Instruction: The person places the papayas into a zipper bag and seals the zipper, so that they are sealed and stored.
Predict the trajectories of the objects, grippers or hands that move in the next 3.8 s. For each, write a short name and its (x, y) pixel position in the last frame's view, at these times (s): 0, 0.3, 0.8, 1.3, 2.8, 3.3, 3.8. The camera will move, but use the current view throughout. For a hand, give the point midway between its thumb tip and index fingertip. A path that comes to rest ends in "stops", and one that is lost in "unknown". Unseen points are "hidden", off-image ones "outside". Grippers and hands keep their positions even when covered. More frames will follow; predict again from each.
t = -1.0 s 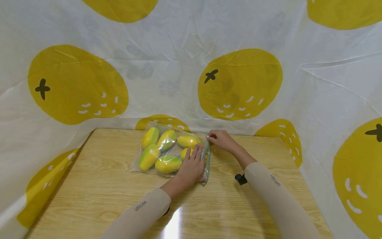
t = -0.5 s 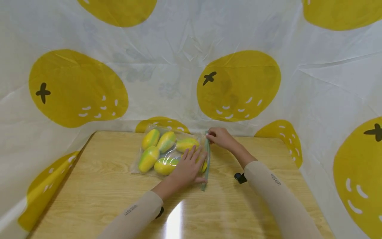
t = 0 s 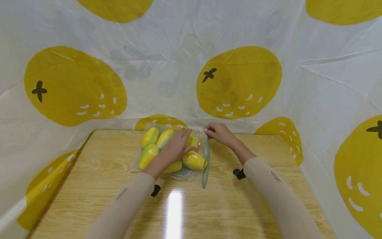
clear zipper bag of papayas: (173, 151) (173, 151) (174, 150) (174, 150) (180, 152) stops
left hand: (197, 139) (197, 130) (201, 123) (202, 124) (206, 121) stops
right hand: (209, 134) (208, 133) (205, 130) (203, 130) (213, 151) (215, 160) (217, 170)

